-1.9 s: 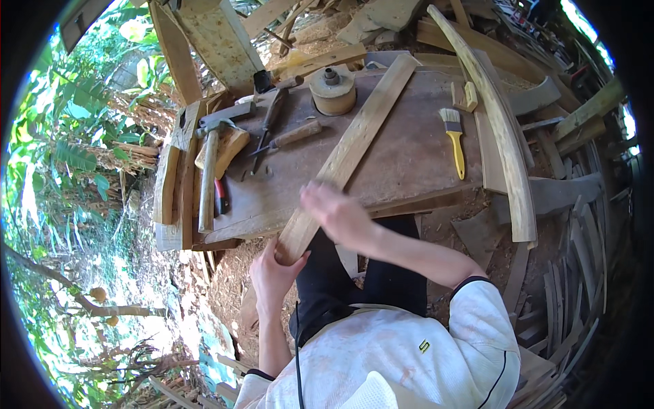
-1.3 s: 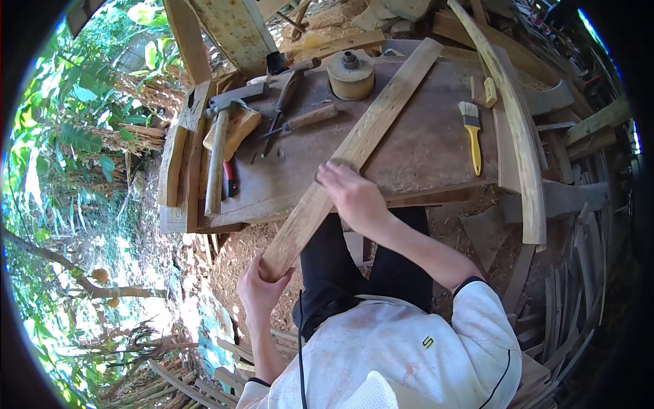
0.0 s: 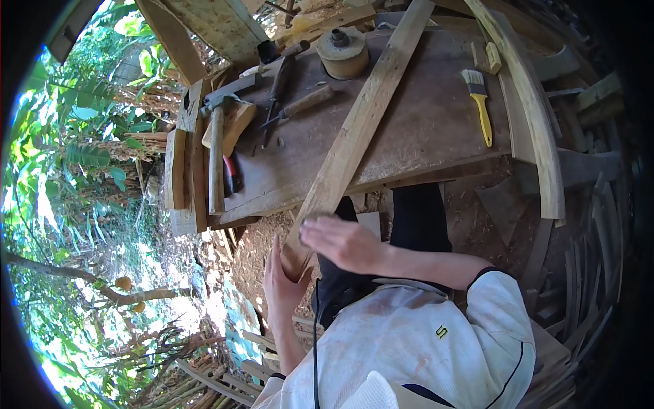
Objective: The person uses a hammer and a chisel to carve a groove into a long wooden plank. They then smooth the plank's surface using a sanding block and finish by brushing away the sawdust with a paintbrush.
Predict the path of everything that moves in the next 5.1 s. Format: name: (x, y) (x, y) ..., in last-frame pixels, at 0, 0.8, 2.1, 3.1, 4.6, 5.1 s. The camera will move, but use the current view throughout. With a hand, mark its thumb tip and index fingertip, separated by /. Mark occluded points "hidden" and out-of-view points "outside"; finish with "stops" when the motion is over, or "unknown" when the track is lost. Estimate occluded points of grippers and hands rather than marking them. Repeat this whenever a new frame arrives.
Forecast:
long wooden plank: (353, 140) (347, 159) (351, 150) (354, 141) (341, 175) (317, 186)
round sanding pad: (318, 222) (308, 257) (337, 190) (336, 168) (426, 76) (394, 74)
left hand: (305, 266)/(280, 240) (302, 275)/(286, 253) (310, 273)/(291, 255) (307, 269)/(274, 236) (262, 302)/(252, 269) (252, 298)/(254, 297)
right hand: (320, 242)/(307, 232) (313, 277)/(299, 268) (336, 213)/(324, 193) (340, 179)/(328, 166) (420, 81)/(415, 73) (390, 90)/(382, 77)

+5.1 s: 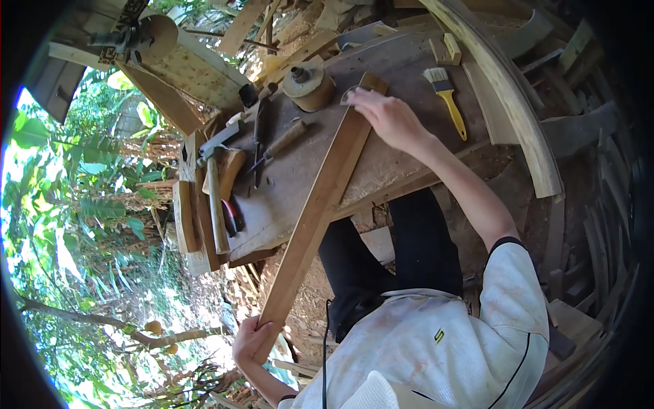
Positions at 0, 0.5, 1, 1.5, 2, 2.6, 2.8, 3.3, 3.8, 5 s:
long wooden plank: (317, 215) (323, 196) (326, 195) (325, 196) (327, 195) (337, 165) (341, 168) (339, 163) (337, 158) (335, 186)
round sanding pad: (358, 96) (357, 124) (368, 101) (366, 101) (357, 109) (330, 154) (339, 137) (298, 230) (302, 235) (308, 225)
left hand: (271, 326)/(273, 325) (282, 293)/(277, 299) (283, 293)/(277, 302) (284, 293)/(278, 302) (287, 294)/(281, 302) (317, 293)/(289, 282) (317, 296)/(286, 278) (311, 294)/(290, 289) (312, 293)/(291, 294) (245, 308)/(247, 293)
right hand: (357, 112)/(347, 102) (355, 141)/(345, 133) (369, 113)/(362, 102) (365, 111)/(361, 102) (360, 124)/(354, 111) (343, 168)/(332, 156) (342, 163)/(332, 147) (313, 252)/(300, 239) (310, 259)/(295, 245) (462, 110)/(473, 112)

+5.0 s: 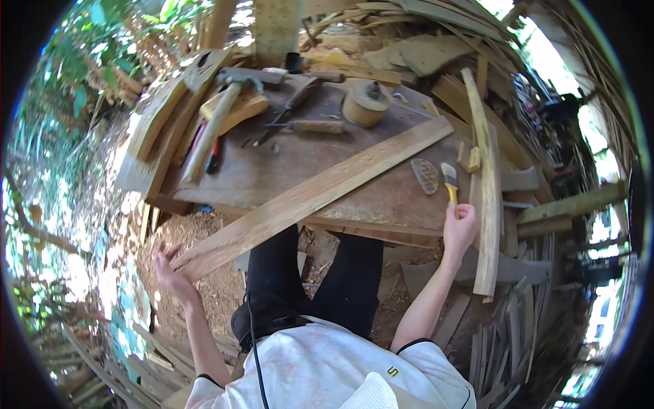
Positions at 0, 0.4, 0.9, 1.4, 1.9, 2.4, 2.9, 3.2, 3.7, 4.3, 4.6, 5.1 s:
long wooden plank: (315, 193) (302, 201) (310, 186) (310, 186) (310, 186) (317, 186) (312, 189) (317, 186) (313, 189) (318, 177) (325, 149) (308, 142)
round sanding pad: (425, 176) (425, 176) (425, 176) (367, 208) (310, 145) (291, 152) stops
yellow-handled paintbrush: (452, 188) (365, 219) (390, 217) (415, 231) (421, 236) (417, 226) (421, 155) (445, 144) (446, 164) (452, 155) (457, 122) (423, 93)
left hand: (155, 258)/(162, 241) (156, 261)/(173, 242) (154, 274)/(145, 257) (351, 258)/(358, 244) (313, 208)/(306, 178) (291, 224)/(298, 193) (290, 225)/(294, 198) (292, 224)/(296, 198) (291, 224)/(296, 197) (289, 222)/(291, 194) (286, 218)/(283, 189) (277, 216)/(272, 186)
right hand: (451, 203)/(457, 209) (394, 230)/(397, 220) (412, 240)/(413, 224) (433, 253)/(434, 241) (434, 258)/(435, 248) (429, 244)/(429, 232) (444, 151)/(438, 150) (467, 134)/(465, 137) (467, 153)/(464, 154) (466, 145)/(463, 146) (456, 117)/(454, 121) (434, 86)/(432, 91)

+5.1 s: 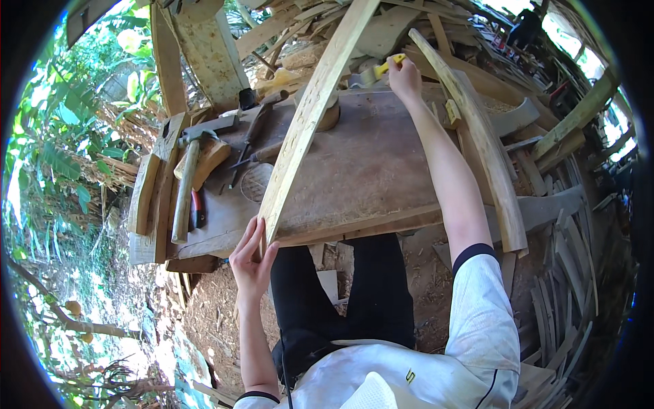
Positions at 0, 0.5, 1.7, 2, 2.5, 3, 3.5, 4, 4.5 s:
yellow-handled paintbrush: (379, 71) (375, 74) (434, 75) (449, 64) (451, 71) (413, 74) (365, 73) (424, 66) (441, 74)
right hand: (387, 59)/(389, 64) (388, 61)/(391, 64) (431, 64)/(437, 67) (439, 56)/(447, 59) (450, 61)/(453, 58) (420, 62)/(421, 63) (369, 57)/(376, 57) (417, 65)/(423, 62) (437, 64)/(442, 62)

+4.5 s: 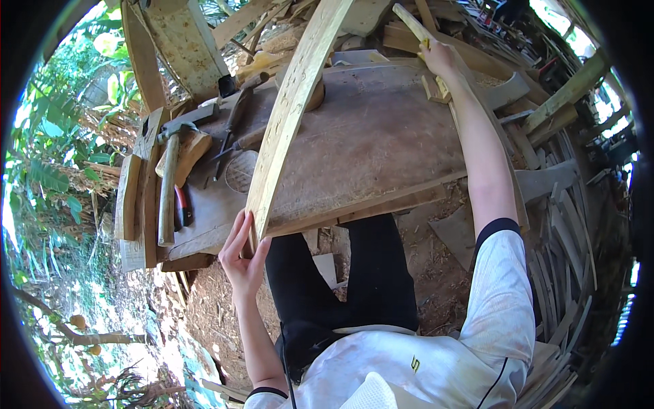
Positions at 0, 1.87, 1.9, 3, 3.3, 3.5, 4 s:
long wooden plank: hidden (272, 158) (274, 156) (284, 152) (285, 149) (276, 147) (275, 133)
yellow-handled paintbrush: (425, 47) (354, 46) (360, 48) (366, 72) (401, 59) (392, 89) (469, 175)
right hand: (420, 37)/(425, 35) (362, 28)/(366, 32) (364, 30)/(370, 32) (372, 42)/(375, 46) (401, 47)/(404, 48) (407, 72)/(408, 74) (489, 168)/(486, 167)

